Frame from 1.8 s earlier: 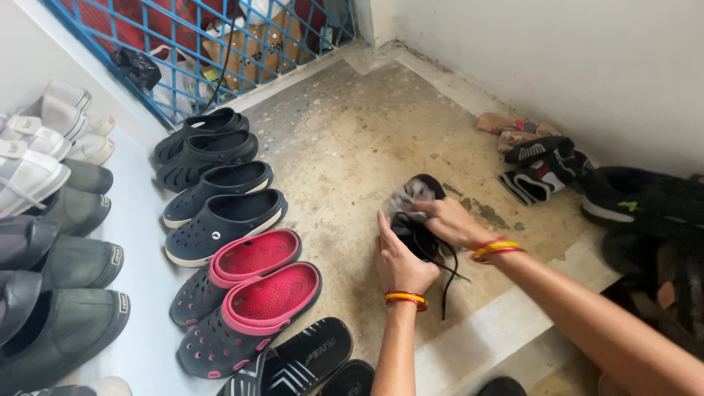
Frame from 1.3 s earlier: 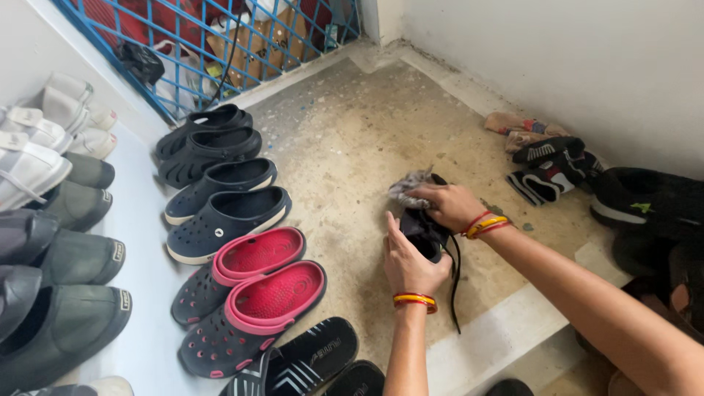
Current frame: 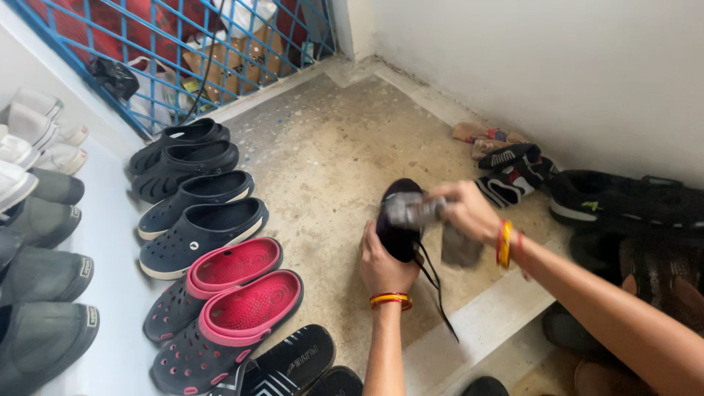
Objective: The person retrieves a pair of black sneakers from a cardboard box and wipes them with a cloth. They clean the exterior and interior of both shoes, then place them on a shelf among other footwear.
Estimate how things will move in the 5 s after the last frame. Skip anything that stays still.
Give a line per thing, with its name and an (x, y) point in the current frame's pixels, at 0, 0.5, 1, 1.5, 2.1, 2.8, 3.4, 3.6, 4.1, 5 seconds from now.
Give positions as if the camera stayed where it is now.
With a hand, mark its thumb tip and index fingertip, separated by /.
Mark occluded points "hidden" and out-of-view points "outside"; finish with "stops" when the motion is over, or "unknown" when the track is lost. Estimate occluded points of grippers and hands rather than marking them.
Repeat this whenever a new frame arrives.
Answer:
black lace-up sneaker: (400, 225) (395, 229) (392, 223) (394, 218) (392, 224) (405, 233) (393, 219) (397, 216) (410, 213) (421, 215)
grey cloth: (424, 215) (414, 213) (404, 172) (391, 241) (371, 214) (449, 218) (405, 234) (450, 252) (434, 234) (436, 171)
left hand: (419, 248)/(372, 217) (376, 242)/(365, 222) (375, 250)/(355, 216) (388, 238)/(347, 226) (378, 240)/(333, 227) (431, 284)/(386, 218) (429, 259)/(376, 204) (439, 274)/(379, 206) (442, 273)/(390, 198) (437, 273)/(397, 197)
right hand: (442, 216)/(423, 205) (425, 248)/(411, 219) (411, 203)/(396, 180) (412, 249)/(393, 236) (401, 230)/(378, 228) (460, 246)/(457, 219) (404, 266)/(412, 234) (413, 265)/(422, 242) (448, 244)/(432, 239) (449, 200)/(442, 197)

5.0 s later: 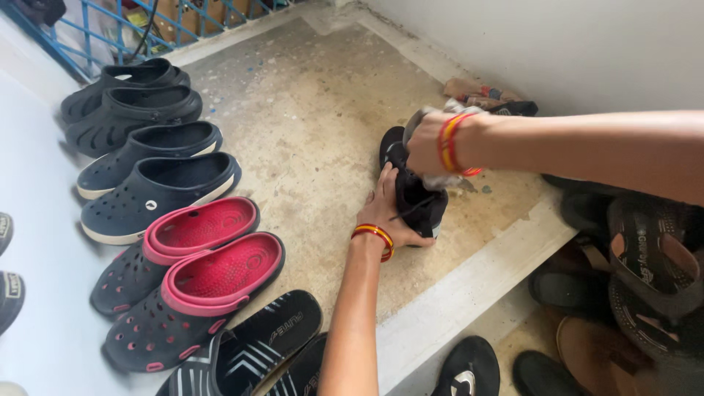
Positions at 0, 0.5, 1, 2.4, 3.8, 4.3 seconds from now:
black lace-up sneaker: (412, 185) (411, 184) (407, 195) (412, 191) (431, 187) (422, 174)
grey cloth: (431, 137) (450, 224) (404, 148) (429, 148) (488, 147) (468, 167)
left hand: (427, 245)/(387, 165) (424, 248)/(386, 169) (421, 255)/(383, 174) (427, 252)/(386, 168) (407, 228)/(377, 184) (414, 210)/(377, 183)
right hand: (444, 169)/(436, 166) (461, 272)/(443, 230) (393, 161)/(393, 139) (424, 151)/(423, 146) (474, 159)/(483, 144) (443, 183)/(462, 167)

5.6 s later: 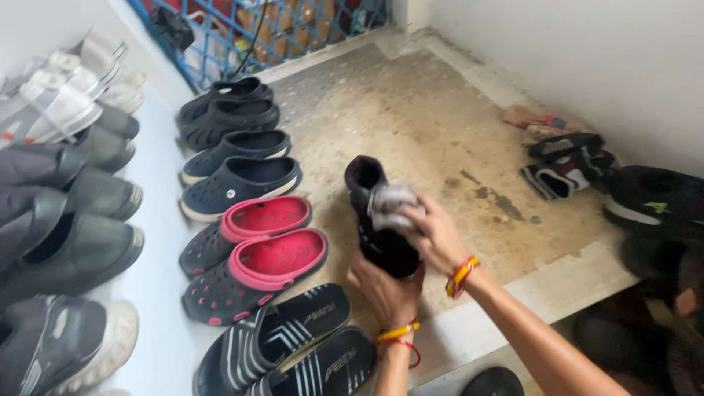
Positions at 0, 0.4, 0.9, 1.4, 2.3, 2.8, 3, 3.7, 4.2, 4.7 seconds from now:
black lace-up sneaker: (377, 220) (369, 197) (367, 216) (380, 194) (385, 196) (375, 187) (380, 197) (384, 181) (374, 192) (379, 190)
grey cloth: (393, 207) (390, 224) (355, 168) (391, 209) (387, 139) (399, 216) (374, 172) (371, 209) (404, 133) (417, 223)
left hand: (422, 263)/(360, 243) (404, 253)/(344, 237) (416, 253)/(341, 233) (418, 247)/(350, 215) (418, 243)/(357, 208) (384, 238)/(350, 202) (420, 245)/(355, 209) (402, 232)/(343, 215) (418, 241)/(349, 203) (399, 242)/(357, 198)
right hand: (399, 230)/(386, 215) (396, 262)/(376, 248) (370, 202)/(352, 186) (414, 224)/(395, 213) (392, 168)/(381, 137) (421, 243)/(390, 213) (397, 202)/(368, 183) (377, 244)/(362, 227) (417, 160)/(404, 136) (435, 250)/(416, 232)

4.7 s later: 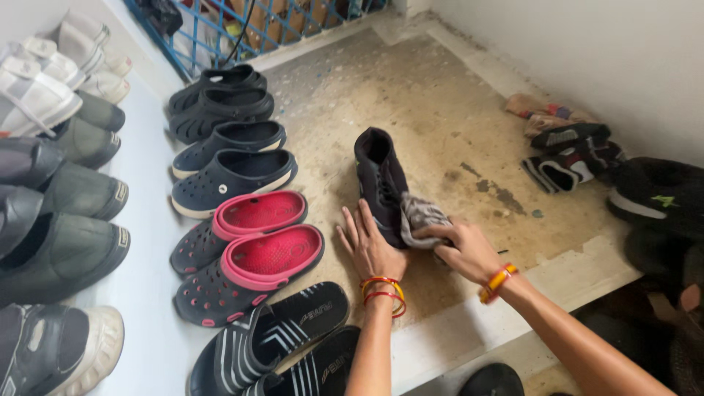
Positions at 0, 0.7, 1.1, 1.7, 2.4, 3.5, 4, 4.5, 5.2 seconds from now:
black lace-up sneaker: (383, 187) (370, 161) stops
black lace-up sneaker: (658, 194) outside (635, 188) (425, 230) (422, 220) (426, 227) (427, 227) (422, 231) (430, 237)
grey cloth: (422, 220) (613, 193) (556, 229) (489, 188) (438, 224) (414, 167) (430, 203) (436, 193) (420, 183)
left hand: (405, 239)/(361, 197) (560, 216)/(548, 188) (498, 184)/(489, 178) (415, 234)/(402, 207) (407, 233)/(395, 208) (406, 231)/(363, 200) (414, 223)/(351, 202) (405, 238)/(358, 208) (411, 233)/(359, 202)
right hand: (442, 248)/(422, 229) (618, 215)/(643, 158) (587, 242)/(580, 208) (490, 221)/(493, 170) (447, 238)/(447, 220) (415, 175)/(408, 162) (435, 187)/(429, 191) (430, 220)/(425, 204) (408, 212)/(404, 205)

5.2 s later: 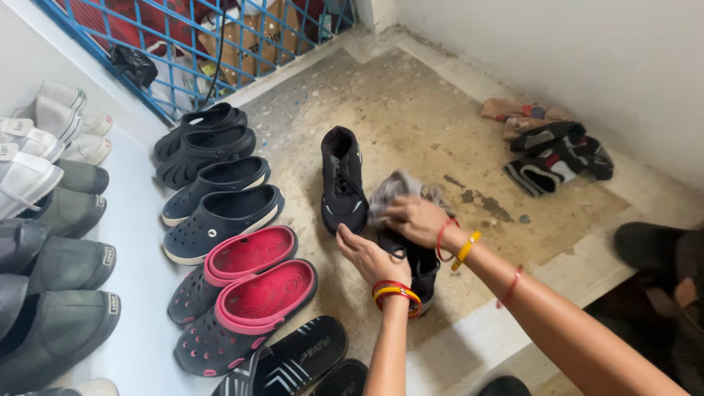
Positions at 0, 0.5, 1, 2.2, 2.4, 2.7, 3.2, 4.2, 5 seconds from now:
black lace-up sneaker: (409, 251) (435, 228) (424, 217) (440, 203) (447, 198) (423, 191) (396, 192) (382, 194) (394, 179)
grey cloth: (398, 195) (483, 194) (456, 256) (467, 164) (424, 135) (443, 141) (409, 152) (386, 175) (429, 158)
left hand: (393, 247)/(338, 222) (400, 242)/(400, 217) (403, 223)/(400, 205) (410, 190)/(408, 205) (414, 162)/(428, 178) (376, 165)/(395, 158) (346, 184)/(365, 168) (334, 208)/(350, 191) (371, 194)/(390, 181)
right hand: (389, 226)/(386, 218) (505, 181)/(485, 175) (461, 294)/(455, 265) (448, 143)/(457, 129) (418, 140)/(426, 128) (407, 198)/(416, 176) (403, 198)/(405, 175) (382, 202)/(386, 179) (428, 171)/(436, 157)

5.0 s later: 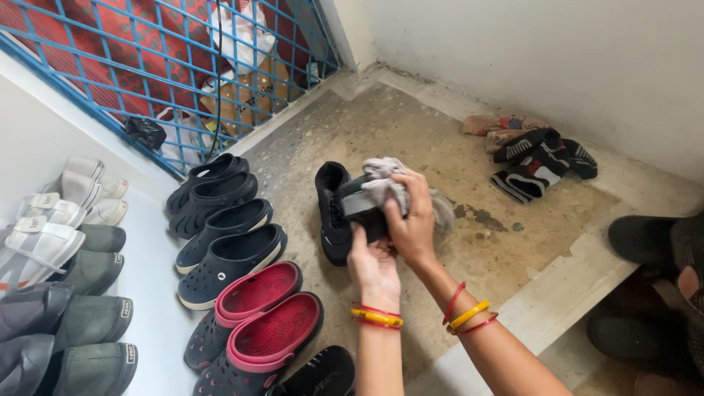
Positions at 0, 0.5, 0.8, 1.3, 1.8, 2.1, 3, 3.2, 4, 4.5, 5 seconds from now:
black lace-up sneaker: (374, 209) (370, 217) (369, 224) (424, 236) (419, 239) (432, 243) (407, 236) (414, 236) (409, 233) (422, 226) (421, 226)
grey cloth: (396, 187) (365, 195) (424, 228) (519, 188) (464, 209) (410, 240) (448, 218) (434, 236) (414, 170) (382, 239) (390, 228)
left hand: (354, 226)/(372, 211) (344, 233)/(362, 219) (334, 249)/(349, 232) (358, 241)/(373, 231) (412, 265)/(372, 230) (403, 269)/(364, 233) (407, 259)/(368, 235) (406, 265)/(366, 236) (401, 273)/(371, 240) (406, 272)/(370, 245) (404, 272)/(369, 238)
right hand: (397, 198)/(403, 185) (383, 208)/(384, 193) (429, 225)/(433, 212) (533, 167)/(540, 167) (444, 213)/(450, 203) (401, 236)/(401, 226) (434, 248)/(430, 231) (445, 222)/(444, 206) (427, 212)/(406, 185) (416, 228)/(391, 218) (397, 221)/(386, 212)

